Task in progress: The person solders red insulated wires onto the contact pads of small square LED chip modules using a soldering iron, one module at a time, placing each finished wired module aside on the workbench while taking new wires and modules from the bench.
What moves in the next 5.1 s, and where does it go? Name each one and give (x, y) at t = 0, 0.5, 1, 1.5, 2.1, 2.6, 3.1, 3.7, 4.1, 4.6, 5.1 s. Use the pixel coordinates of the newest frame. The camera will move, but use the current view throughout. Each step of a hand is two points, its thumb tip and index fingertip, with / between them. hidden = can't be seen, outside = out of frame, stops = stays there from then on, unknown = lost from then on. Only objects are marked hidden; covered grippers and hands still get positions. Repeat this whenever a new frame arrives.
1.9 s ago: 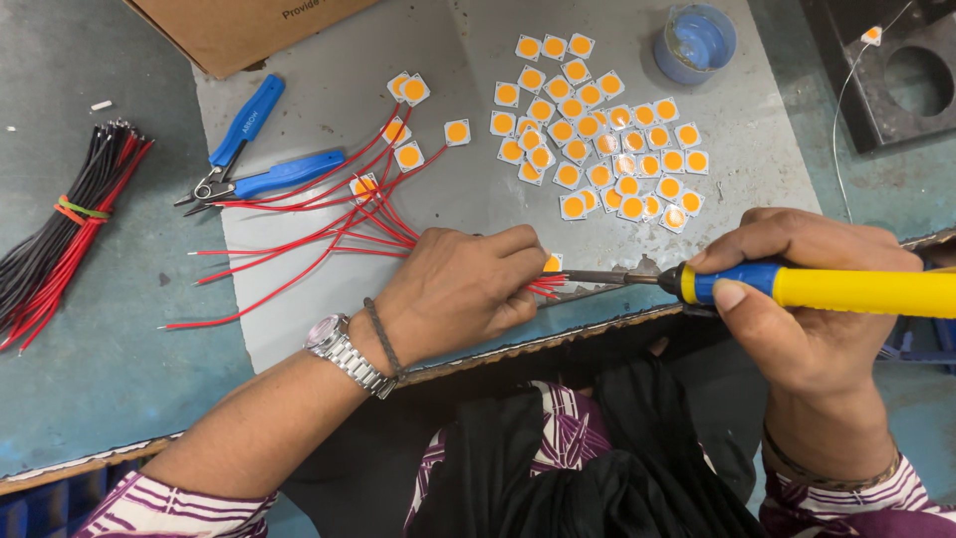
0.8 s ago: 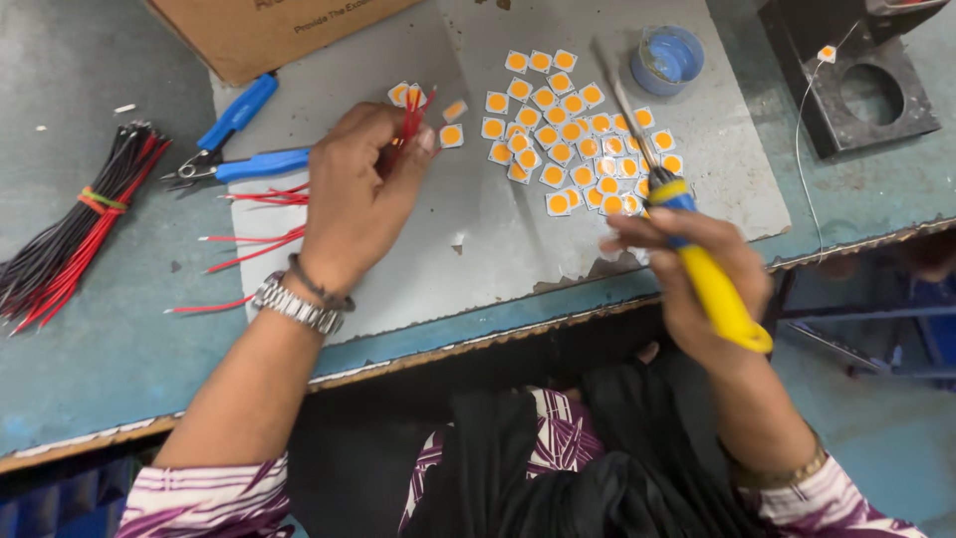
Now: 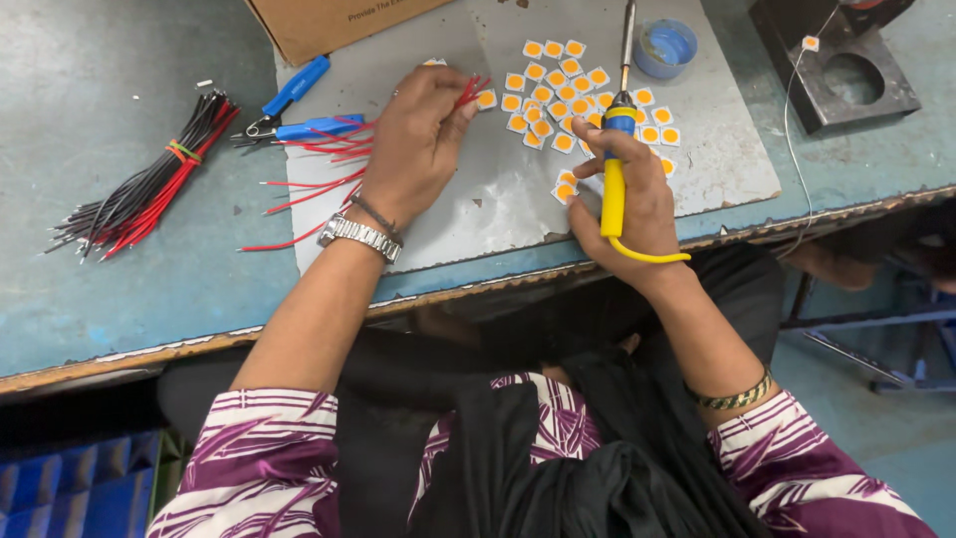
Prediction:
yellow and blue soldering iron: (618, 129) (636, 158) (633, 163) (601, 147) (591, 194) (690, 219) (733, 258) (707, 247) (703, 245) (708, 243) (696, 240)
bunch of red wires: (396, 149) (442, 173) (440, 207) (435, 197) (442, 228) (441, 230) (449, 227) stops
square LED module with orange center: (565, 191) (567, 202) (549, 217) (549, 217) (549, 227) stops
left hand: (473, 108)/(472, 101) (520, 159)/(521, 152) (519, 221)/(510, 208) (513, 217)/(503, 209) (512, 268)/(519, 246) (510, 270)/(519, 250) (520, 266)/(534, 241) (523, 263)/(538, 237) stops
right hand: (577, 201)/(594, 143) (578, 221)/(607, 171) (583, 221)/(609, 176) (569, 215)/(584, 161) (558, 251)/(572, 201) (692, 252)/(704, 210) (745, 252)/(746, 243) (695, 241)/(701, 233) (694, 240)/(698, 232) (696, 237)/(701, 226) (683, 233)/(688, 224)

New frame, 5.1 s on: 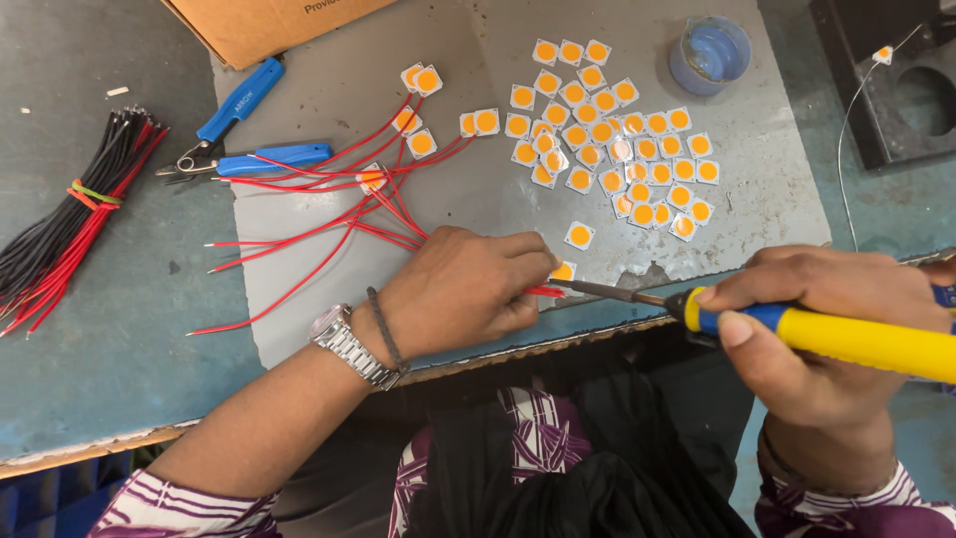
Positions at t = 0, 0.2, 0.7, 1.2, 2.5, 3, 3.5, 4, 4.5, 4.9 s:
yellow and blue soldering iron: (742, 315) (770, 309) (830, 285) (682, 188) (636, 180) (631, 193) (618, 205) (704, 244) (796, 304) (761, 301)
bunch of red wires: (447, 254) (448, 253) (446, 252) (295, 143) (419, 216) (436, 230) (443, 241) stops
square LED module with orange center: (580, 235) (580, 235) (580, 235) (580, 235) (586, 248) (582, 258) (570, 263) stops
left hand: (526, 298)/(539, 272) (526, 297)/(538, 272) (527, 286)/(538, 259) (367, 68)/(358, 84) (504, 230)/(485, 218) (521, 265)/(519, 246) (526, 280)/(546, 254) (523, 279)/(541, 259) stops
right hand: (728, 309)/(730, 289) (750, 301)/(752, 278) (855, 298)/(834, 274) (632, 237)/(650, 201) (593, 241)/(601, 188) (588, 255)/(598, 200) (568, 270)/(584, 213) (685, 288)/(699, 229) (820, 302)/(801, 289) (775, 290)/(762, 270)

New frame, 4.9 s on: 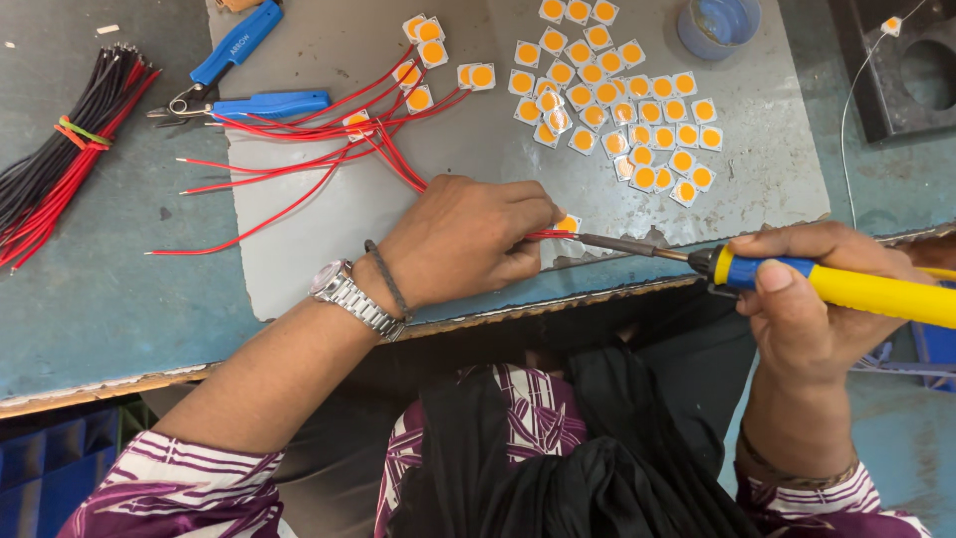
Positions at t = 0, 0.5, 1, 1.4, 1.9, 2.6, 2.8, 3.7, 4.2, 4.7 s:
yellow and blue soldering iron: (759, 272) (774, 256) (760, 249) (755, 250) (760, 251) (783, 248) (772, 250) (826, 198) (788, 205) (695, 152)
bunch of red wires: (448, 202) (450, 202) (451, 202) (453, 202) (454, 202) (455, 201) (455, 201) (321, 132) (326, 123) (329, 114)
square LED module with orange center: (566, 226) (567, 225) (567, 226) (567, 225) (568, 224) (567, 223) (567, 223) (440, 35) (482, 65) (528, 109)
left hand: (524, 245)/(536, 226) (527, 245)/(543, 223) (527, 244)/(543, 224) (526, 243)/(543, 223) (529, 242)/(539, 224) (529, 243)/(540, 225) (529, 243)/(538, 226) (416, 103)/(404, 63) (425, 125)/(420, 95) (413, 64)/(409, 73)
right hand: (774, 259)/(761, 242) (784, 241)/(766, 227) (768, 235)/(749, 219) (762, 235)/(745, 214) (768, 234)/(751, 215) (794, 228)/(771, 211) (788, 236)/(767, 225) (846, 246)/(841, 178) (797, 246)/(796, 182) (682, 194)/(686, 143)

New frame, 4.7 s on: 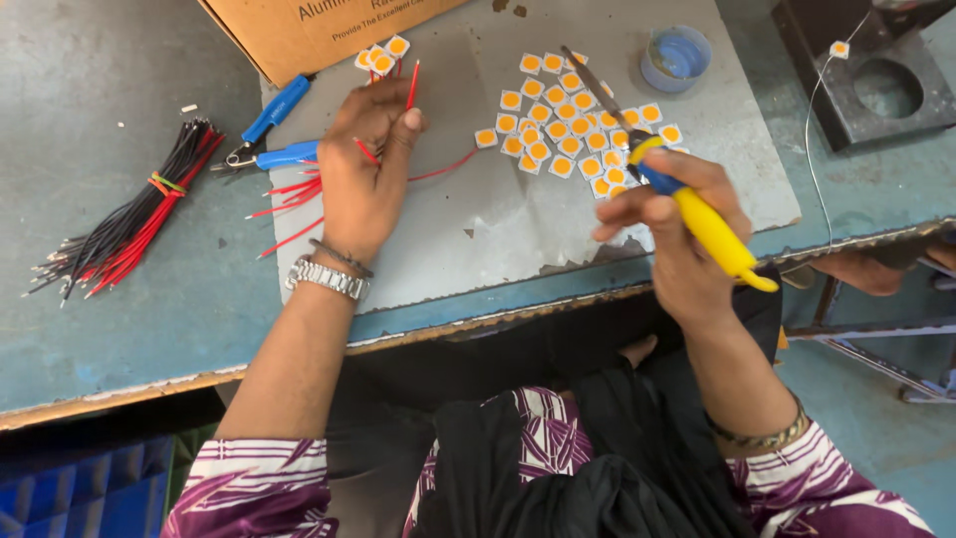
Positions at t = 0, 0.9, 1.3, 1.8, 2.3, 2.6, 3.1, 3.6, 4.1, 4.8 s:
yellow and blue soldering iron: (662, 172) (639, 174) (583, 189) (578, 201) (579, 208) (620, 214) (827, 281) (785, 279) (818, 288) (944, 235)
bunch of red wires: (351, 161) (439, 232) (440, 232) (448, 244) (451, 246) (452, 248) (456, 251) (453, 245) (445, 234) (446, 241)
left hand: (418, 118)/(416, 125) (499, 231)/(497, 209) (503, 255)/(494, 244) (509, 275)/(511, 251) (514, 283)/(529, 249) (514, 278)/(526, 250) (513, 287)/(523, 252) (511, 273)/(523, 246) (505, 265)/(521, 238) (504, 270)/(512, 250)
right hand: (653, 208)/(654, 164) (606, 237)/(615, 190) (562, 252)/(561, 205) (554, 263)/(554, 218) (557, 263)/(556, 223) (591, 257)/(598, 219) (838, 284)/(828, 259) (796, 275)/(789, 264) (831, 284)/(820, 273) outside/(950, 226)

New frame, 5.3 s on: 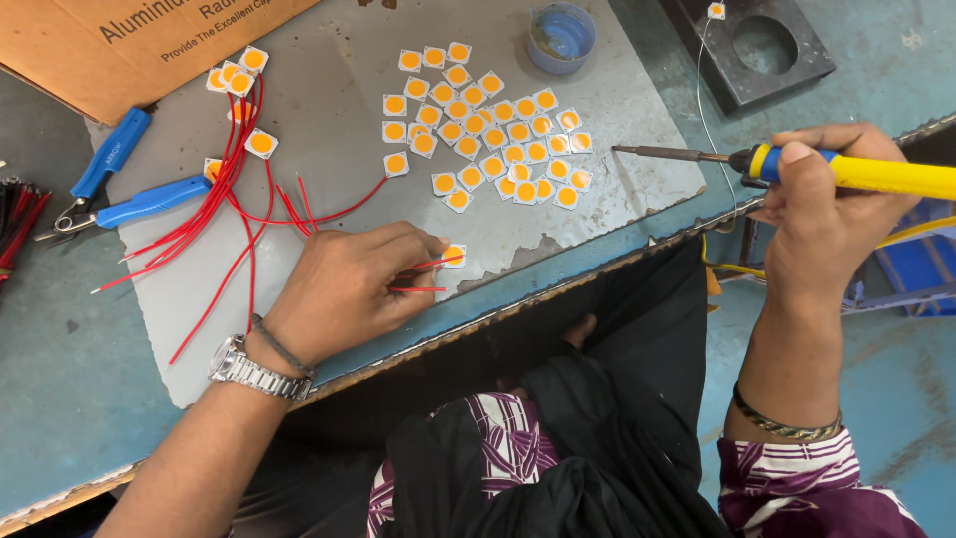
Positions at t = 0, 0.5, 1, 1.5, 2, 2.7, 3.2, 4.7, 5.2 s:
yellow and blue soldering iron: (792, 166) (819, 174) (747, 235) (637, 258) (609, 255) (595, 263) (605, 264) (612, 253) (614, 243)
right hand: (800, 146)/(788, 151) (836, 177)/(811, 171) (760, 225)/(748, 212) (626, 253)/(626, 241) (592, 251)/(596, 236) (577, 260)/(577, 245) (594, 261)/(593, 246) (593, 249)/(594, 232) (599, 238)/(601, 224)

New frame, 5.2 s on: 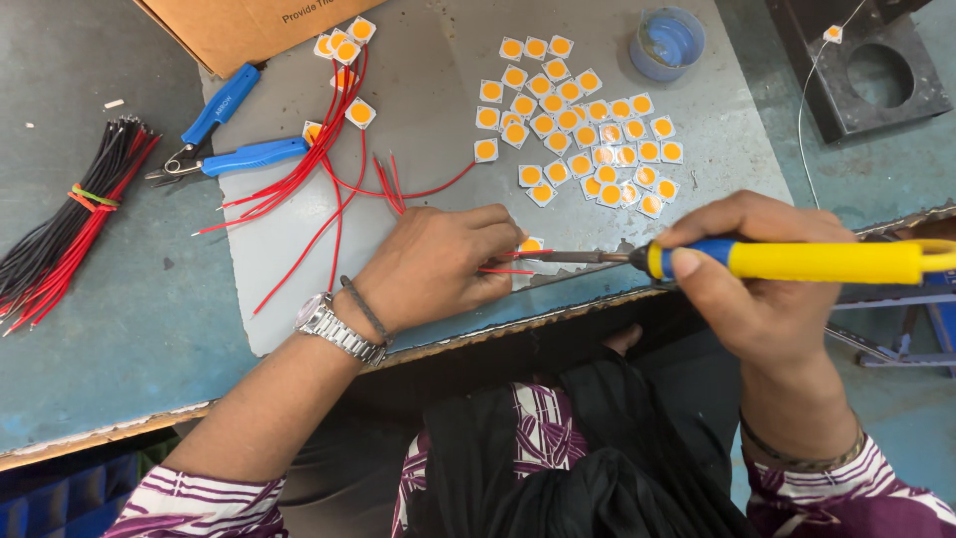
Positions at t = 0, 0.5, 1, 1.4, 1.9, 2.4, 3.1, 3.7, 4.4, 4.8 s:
yellow and blue soldering iron: (696, 260) (851, 310) (724, 344) (860, 339) (741, 267) (710, 259) (718, 261) (851, 270) (592, 164) (612, 177)
bunch of red wires: (439, 247) (439, 247) (429, 248) (433, 246) (442, 240) (447, 240) (442, 241) (411, 214) (376, 204) (402, 214)
square LED module with orange center: (530, 247) (529, 248) (526, 249) (529, 247) (533, 242) (536, 241) (533, 244) (516, 140) (426, 92) (426, 92)
square LED module with orange center: (530, 175) (530, 175) (530, 175) (530, 175) (530, 175) (530, 175) (530, 175) (530, 175) (530, 175) (540, 212)
square LED module with orange center: (542, 193) (542, 193) (542, 193) (542, 193) (542, 193) (542, 193) (542, 193) (542, 193) (542, 193) (553, 228)
left hand: (503, 277)/(511, 246) (499, 279)/(509, 247) (494, 282)/(506, 247) (495, 275)/(507, 248) (507, 271)/(512, 240) (511, 270)/(509, 243) (505, 274)/(516, 241) (482, 238)/(487, 192) (450, 179)/(459, 169) (462, 210)/(455, 200)
right hand: (684, 254)/(683, 239) (855, 314)/(841, 293) (695, 345)/(722, 328) (863, 342)/(862, 310) (734, 258)/(730, 243) (694, 250)/(691, 233) (705, 255)/(701, 242) (860, 268)/(843, 256) (573, 212)/(571, 172) (573, 234)/(589, 184)

